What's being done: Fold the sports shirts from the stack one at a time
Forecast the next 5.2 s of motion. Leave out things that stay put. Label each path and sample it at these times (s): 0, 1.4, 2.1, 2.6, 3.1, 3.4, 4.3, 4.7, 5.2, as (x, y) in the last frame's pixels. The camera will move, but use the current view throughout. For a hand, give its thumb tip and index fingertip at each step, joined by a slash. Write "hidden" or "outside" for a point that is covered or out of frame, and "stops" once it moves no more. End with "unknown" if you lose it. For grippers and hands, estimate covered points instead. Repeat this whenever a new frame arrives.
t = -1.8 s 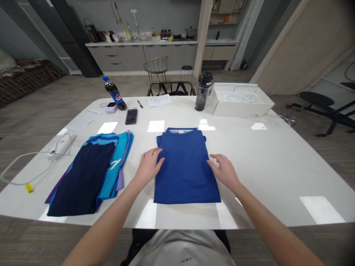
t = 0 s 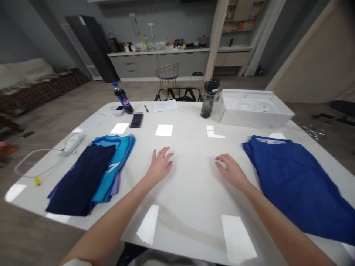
navy shirt with patterned shoulders: (83, 177) (183, 159) (190, 189) (187, 188) (179, 191) (180, 192) (180, 178) (185, 176) (185, 176)
left hand: (169, 161)/(173, 154) (224, 184)/(221, 186) (200, 144)/(195, 134) (185, 129)/(184, 131) (171, 143)/(167, 136) (168, 138)/(170, 137) (159, 147)/(156, 140) (154, 145)/(154, 138) (163, 141)/(159, 134)
right hand: (218, 162)/(217, 161) (236, 152)/(235, 152) (192, 186)/(194, 184) (195, 182)/(200, 193) (184, 167)/(189, 176) (179, 156)/(181, 160) (189, 138)/(192, 140) (229, 141)/(228, 144) (210, 141)/(214, 143)

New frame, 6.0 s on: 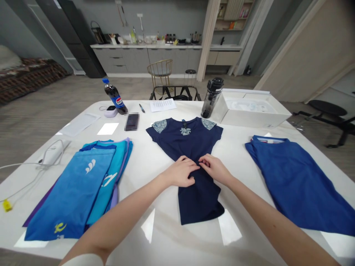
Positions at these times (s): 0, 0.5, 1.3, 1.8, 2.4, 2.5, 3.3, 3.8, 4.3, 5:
navy shirt with patterned shoulders: (194, 164) (193, 169) (190, 183) (192, 196) (191, 193) (190, 191) (189, 180) (191, 177) (192, 172) (181, 178)
left hand: (193, 177)/(200, 168) (181, 202)/(186, 203) (150, 233)/(153, 227) (157, 243)/(154, 241) (175, 143)/(172, 136) (173, 139)/(170, 133) (172, 132)/(167, 125) (199, 123)/(198, 121) (200, 121)/(201, 119) (174, 127)/(176, 124)
right hand: (201, 162)/(199, 162) (212, 201)/(207, 194) (249, 236)/(244, 230) (239, 242)/(245, 248) (200, 143)/(201, 139) (199, 140)/(201, 135) (197, 133)/(200, 127) (221, 128)/(224, 129) (223, 126)/(224, 130) (188, 126)/(188, 128)

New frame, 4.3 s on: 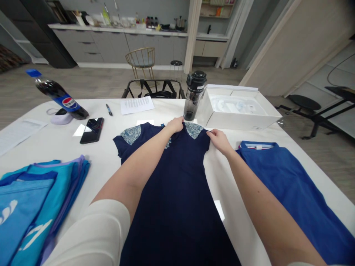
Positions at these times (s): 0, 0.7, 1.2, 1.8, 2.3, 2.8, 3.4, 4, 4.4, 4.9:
navy shirt with patterned shoulders: (172, 192) (157, 205) (151, 211) (143, 229) (144, 228) (157, 200) (156, 191) (152, 196) (159, 200) (157, 213)
left hand: (181, 125)/(183, 123) (146, 137)/(149, 132) (155, 167)/(166, 165) outside (141, 231)/(147, 222) (152, 136)/(151, 135) (125, 137)/(120, 135) (137, 125)/(138, 124) (158, 140)/(159, 134) (133, 205)/(133, 198)
right hand: (207, 132)/(209, 137) (164, 135)/(165, 136) (186, 256)/(195, 244) outside (183, 256)/(185, 253) (169, 128)/(169, 122) (143, 129)/(140, 124) (143, 127)/(140, 125) (173, 127)/(170, 125) (158, 169)/(155, 165)

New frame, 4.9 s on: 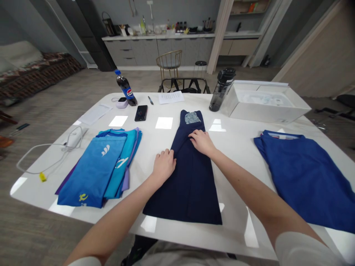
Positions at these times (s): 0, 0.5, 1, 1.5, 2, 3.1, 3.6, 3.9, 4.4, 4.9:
navy shirt with patterned shoulders: (189, 168) (188, 171) (192, 168) (195, 169) (194, 164) (194, 164) (195, 165) (195, 165) (195, 178) (193, 147)
left hand: (174, 158)/(173, 155) (155, 189)/(159, 185) (196, 212)/(200, 205) (191, 151)/(194, 148) (195, 120)/(194, 122) (187, 179)/(193, 175) (193, 182)/(195, 182) (168, 199)/(182, 204) (175, 227)/(181, 229) (181, 127)/(184, 131)
right hand: (191, 140)/(188, 138) (173, 159)/(172, 160) (193, 164)/(191, 164) (199, 127)/(201, 126) (194, 111)/(194, 112) (202, 172)/(198, 165) (203, 185)/(199, 173) (223, 203)/(213, 199) (220, 233)/(216, 236) (213, 128)/(210, 137)

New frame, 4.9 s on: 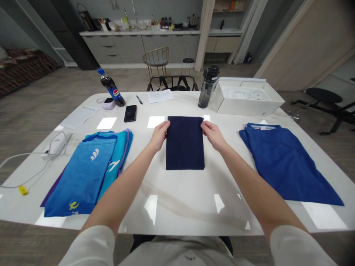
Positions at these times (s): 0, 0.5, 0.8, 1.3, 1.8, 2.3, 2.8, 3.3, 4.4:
navy shirt with patterned shoulders: (185, 143) (183, 141) (183, 142) (184, 141) (183, 142) (182, 140) (183, 143) (182, 175) (227, 187)
left hand: (171, 125)/(174, 129) (172, 128)/(175, 123) (173, 125)/(173, 115) (178, 126)/(179, 116) (180, 130)/(179, 124) (183, 148)/(182, 138) (169, 167)/(175, 162) (166, 205)/(173, 205) (217, 159)/(214, 153)
right hand: (201, 125)/(199, 133) (195, 127)/(196, 128) (191, 123)/(196, 121) (192, 121)/(189, 115) (183, 128)/(184, 122) (182, 143)/(181, 136) (195, 168)/(193, 163) (201, 203)/(199, 208) (246, 171)/(240, 171)

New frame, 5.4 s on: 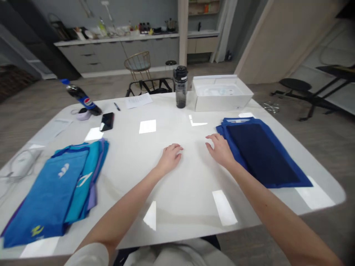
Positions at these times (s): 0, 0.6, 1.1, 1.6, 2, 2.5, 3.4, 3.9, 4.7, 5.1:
light blue sports shirt with logos: (47, 194) (49, 195) (9, 207) (147, 153) (178, 164) (179, 170) (174, 154) (171, 151) (163, 138) (166, 141)
left hand: (178, 154)/(183, 150) (51, 180)/(51, 180) (58, 174)/(63, 174) (152, 140)/(145, 135) (188, 138)/(184, 133) (161, 132)/(163, 128) (121, 128)/(121, 126) (136, 136)/(142, 133) (129, 140)/(138, 134) (120, 144)/(128, 140)
right hand: (208, 144)/(206, 140) (86, 175)/(85, 177) (76, 175)/(68, 164) (184, 161)/(189, 168) (173, 219)/(179, 217) (177, 138)/(177, 140) (186, 119)/(186, 121) (157, 126)/(160, 123) (167, 116)/(166, 117) (212, 111)/(214, 114)

